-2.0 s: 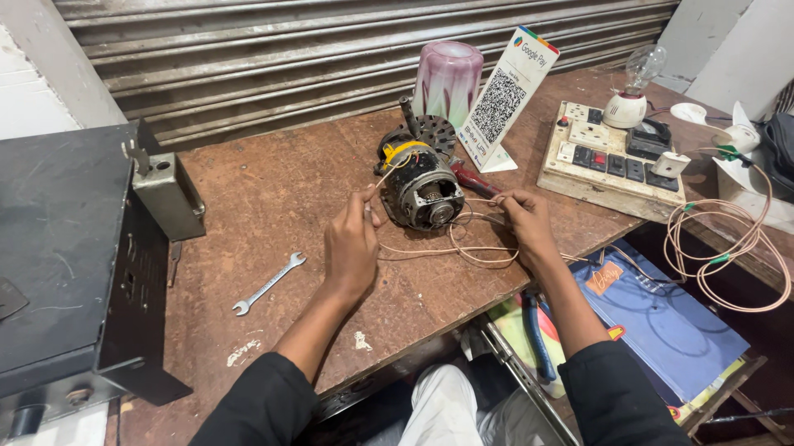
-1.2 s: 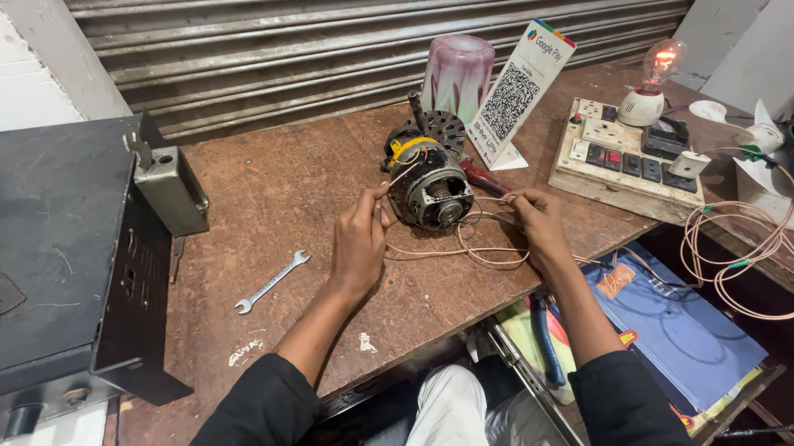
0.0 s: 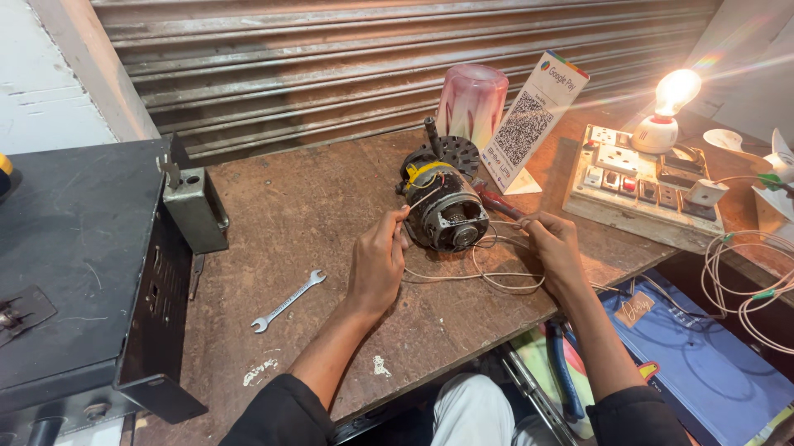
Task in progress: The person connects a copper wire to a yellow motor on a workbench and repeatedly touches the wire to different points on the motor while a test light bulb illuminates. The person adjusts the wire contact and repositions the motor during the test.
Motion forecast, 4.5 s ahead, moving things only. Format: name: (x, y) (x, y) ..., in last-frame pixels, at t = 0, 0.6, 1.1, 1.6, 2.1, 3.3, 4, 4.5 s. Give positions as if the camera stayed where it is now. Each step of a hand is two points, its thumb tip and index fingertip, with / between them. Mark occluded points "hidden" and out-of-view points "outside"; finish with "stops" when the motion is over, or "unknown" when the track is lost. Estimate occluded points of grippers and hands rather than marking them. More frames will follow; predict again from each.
thin copper-colored test wire: (481, 275) (480, 276) (482, 277) (493, 275) (482, 280) (482, 289) (489, 300) (491, 299)
left hand: (399, 227)/(407, 209) (393, 234)/(402, 212) (394, 231)/(402, 211) (395, 231)/(404, 213) (393, 234)/(402, 212) (415, 235)/(424, 219) (435, 246)/(437, 229) (434, 242)/(437, 223)
right hand: (526, 222)/(516, 227) (525, 222)/(515, 227) (524, 224)/(514, 229) (550, 217)/(540, 219) (515, 207)/(519, 204) (503, 206)/(507, 204) stops

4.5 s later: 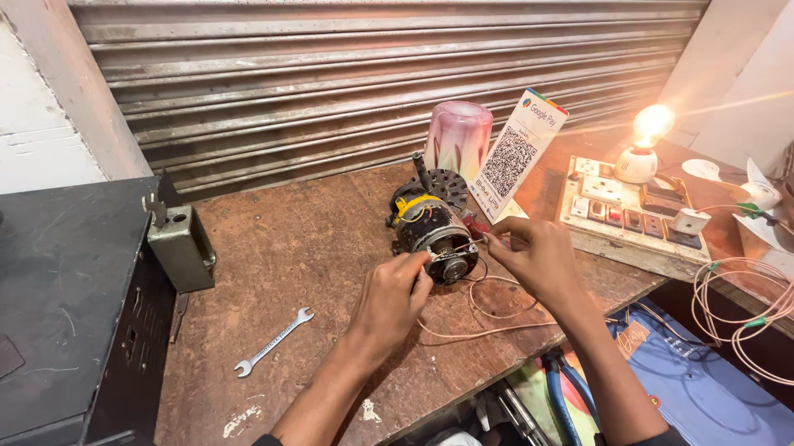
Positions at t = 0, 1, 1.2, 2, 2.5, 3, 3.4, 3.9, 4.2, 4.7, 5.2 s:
thin copper-colored test wire: (484, 332) (489, 305) (488, 292) (485, 314) (495, 330) (488, 340) stops
left hand: (425, 275)/(427, 255) (404, 222)/(412, 211) (380, 221)/(368, 189) (403, 226)/(406, 214) (416, 227)/(425, 217) (428, 237)/(436, 228) (430, 240)/(440, 228) stops
right hand: (489, 241)/(494, 233) (537, 190)/(526, 182) (565, 199)/(544, 162) (536, 226)/(521, 209) (512, 236)/(495, 237) (489, 243)/(479, 242) (487, 244)/(477, 245) (489, 246)/(477, 245) (489, 245)/(477, 245) (493, 242)/(483, 245) (494, 243)/(484, 245)

